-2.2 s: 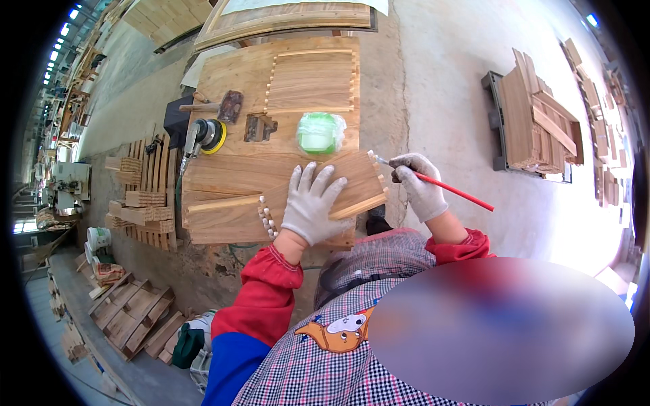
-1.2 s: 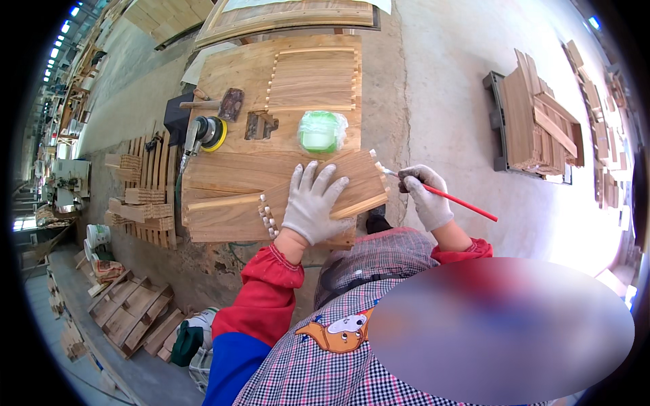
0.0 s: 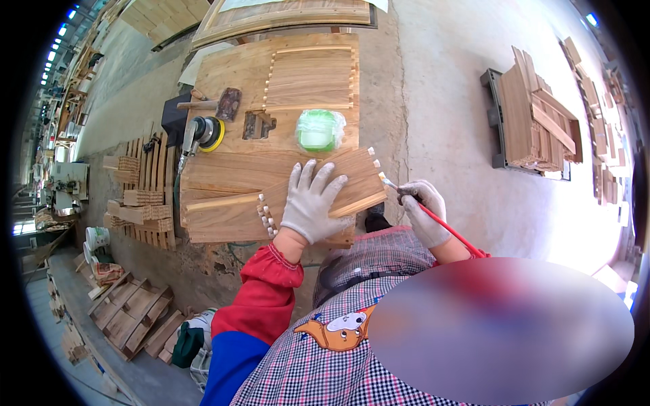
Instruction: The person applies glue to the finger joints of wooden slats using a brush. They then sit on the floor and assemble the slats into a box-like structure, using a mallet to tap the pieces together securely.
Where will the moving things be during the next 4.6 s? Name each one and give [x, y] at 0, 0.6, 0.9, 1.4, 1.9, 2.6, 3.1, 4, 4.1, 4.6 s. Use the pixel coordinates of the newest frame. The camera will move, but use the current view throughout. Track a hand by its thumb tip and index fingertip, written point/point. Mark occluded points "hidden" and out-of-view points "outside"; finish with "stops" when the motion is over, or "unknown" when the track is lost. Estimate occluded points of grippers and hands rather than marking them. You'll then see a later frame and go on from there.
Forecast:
red-handled glue brush: [433, 215] [433, 209] [443, 208] [435, 212] [440, 210] [449, 208] [442, 211] [454, 207] [443, 215] [450, 203]

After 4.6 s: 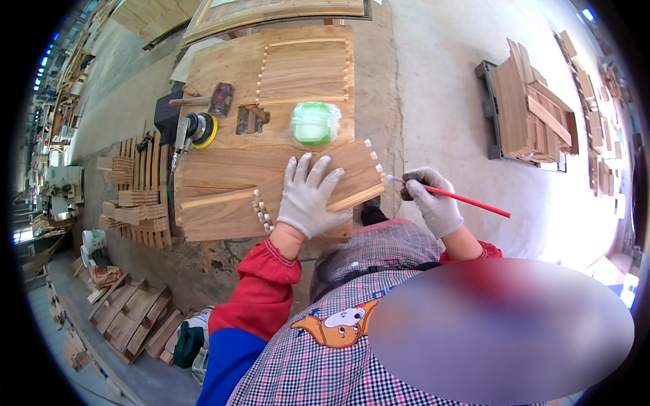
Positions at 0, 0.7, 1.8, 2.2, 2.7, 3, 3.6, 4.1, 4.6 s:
red-handled glue brush: [449, 195] [451, 198] [360, 106] [370, 100] [379, 100] [411, 111] [448, 155] stops
right hand: [411, 185]/[406, 181] [416, 188]/[410, 182] [333, 122]/[327, 124] [350, 105]/[345, 115] [363, 99]/[355, 102] [399, 110]/[389, 113] [418, 161]/[412, 165] [416, 162]/[411, 167] [411, 153]/[405, 156]

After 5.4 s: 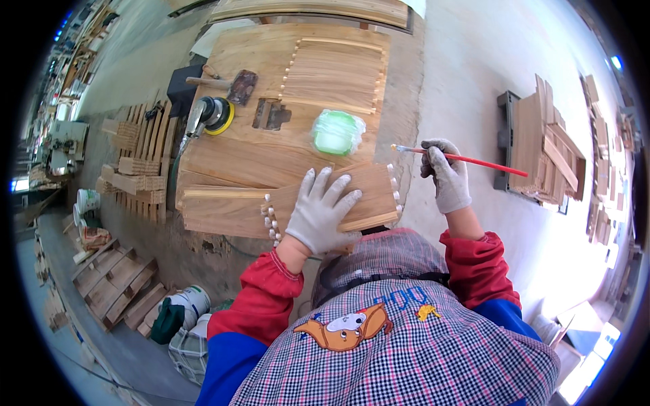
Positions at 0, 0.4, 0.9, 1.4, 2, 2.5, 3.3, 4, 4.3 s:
red-handled glue brush: [460, 158] [396, 128] [377, 135] [370, 138] stops
stack of short finger-jointed slats: [333, 202] [333, 202] [333, 202] [332, 203] [330, 205] [261, 267] [239, 384] [233, 391] [176, 352]
stack of long finger-jointed boards: [252, 215] [252, 215] [252, 215] [252, 215] [252, 215] [252, 215] [255, 214] [266, 192] [252, 215]
left hand: [357, 233]/[357, 194] [357, 237]/[358, 197] [359, 238]/[357, 196] [358, 232]/[354, 195] [356, 245]/[354, 237] [268, 287]/[284, 252] [230, 372]/[229, 374] [218, 377]/[219, 379] [166, 334]/[162, 334]
right hand: [431, 150]/[425, 147] [376, 130]/[368, 131] [370, 136]/[358, 137] [382, 145]/[373, 138] [387, 182]/[381, 168] [336, 281]/[324, 230] [280, 192]/[273, 162] [276, 175]/[291, 155] [275, 206]/[288, 174]

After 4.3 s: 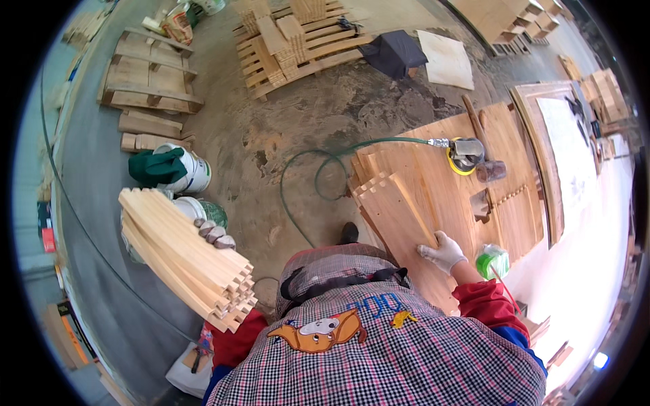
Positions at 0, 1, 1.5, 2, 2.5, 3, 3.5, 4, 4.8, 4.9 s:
stack of short finger-jointed slats: [187, 258] [168, 163] [209, 95] [294, 3] outside outside outside [457, 17] [468, 37] [467, 36]
stack of long finger-jointed boards: [408, 242] [350, 174] [361, 131] [404, 87] [432, 63] [483, 75] [492, 69] [460, 99] [458, 97] [457, 90]
left hand: [192, 225]/[192, 225] [174, 160]/[176, 155] [219, 97]/[221, 92] [282, 8]/[301, 10] outside outside outside [449, 13]/[452, 25] [465, 36]/[465, 45] [466, 38]/[465, 46]
right hand: [418, 250]/[436, 235] [367, 191]/[381, 185] [375, 153]/[380, 158] [410, 108]/[410, 121] [431, 72]/[431, 90] [488, 80]/[483, 96] [502, 73]/[496, 86] [461, 95]/[465, 109] [466, 101]/[469, 107] [473, 76]/[475, 79]

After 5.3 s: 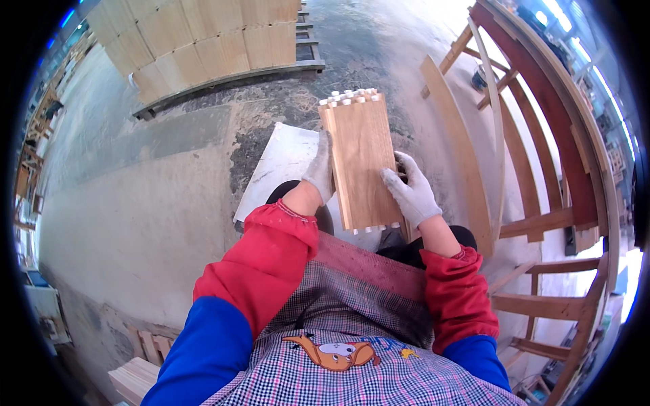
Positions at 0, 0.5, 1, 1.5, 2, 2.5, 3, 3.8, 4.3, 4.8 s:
stack of short finger-jointed slats: [362, 162] [369, 166] [346, 149] [249, 146] [236, 232] [242, 213] stops
short finger-jointed slat: hidden hidden [429, 153] [396, 180] [352, 207] [348, 203] stops
left hand: [325, 130]/[349, 138] [334, 130]/[349, 138] [312, 127]/[325, 131] [225, 161]/[233, 164] [225, 240]/[230, 244] [242, 194]/[247, 195] [197, 189]/[194, 148] [162, 240]/[154, 196] [79, 184]/[76, 167] [113, 140]/[110, 133]
right hand: [384, 174]/[392, 156] [395, 160]/[394, 149] [456, 149]/[447, 143] [406, 183]/[406, 183] [364, 220]/[361, 222] [366, 192]/[364, 194] [472, 195]/[465, 187] [447, 184]/[443, 186] [454, 171]/[447, 171] [466, 176]/[461, 176]

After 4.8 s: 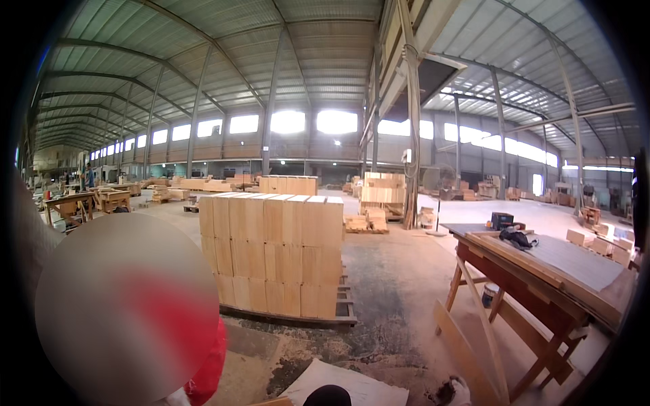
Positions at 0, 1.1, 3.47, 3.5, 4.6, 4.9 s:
long finger-jointed board: hidden hidden hidden hidden [401, 352] [354, 371]
left hand: [232, 317]/[229, 311] [173, 334]/[172, 324] [348, 355]/[355, 356] [342, 361]/[348, 363] [380, 379]/[380, 373] [344, 372]/[341, 369]
right hand: [459, 374]/[456, 375] [520, 358]/[508, 343] outside/[474, 403] outside [417, 391]/[427, 357] [380, 399]/[387, 372]

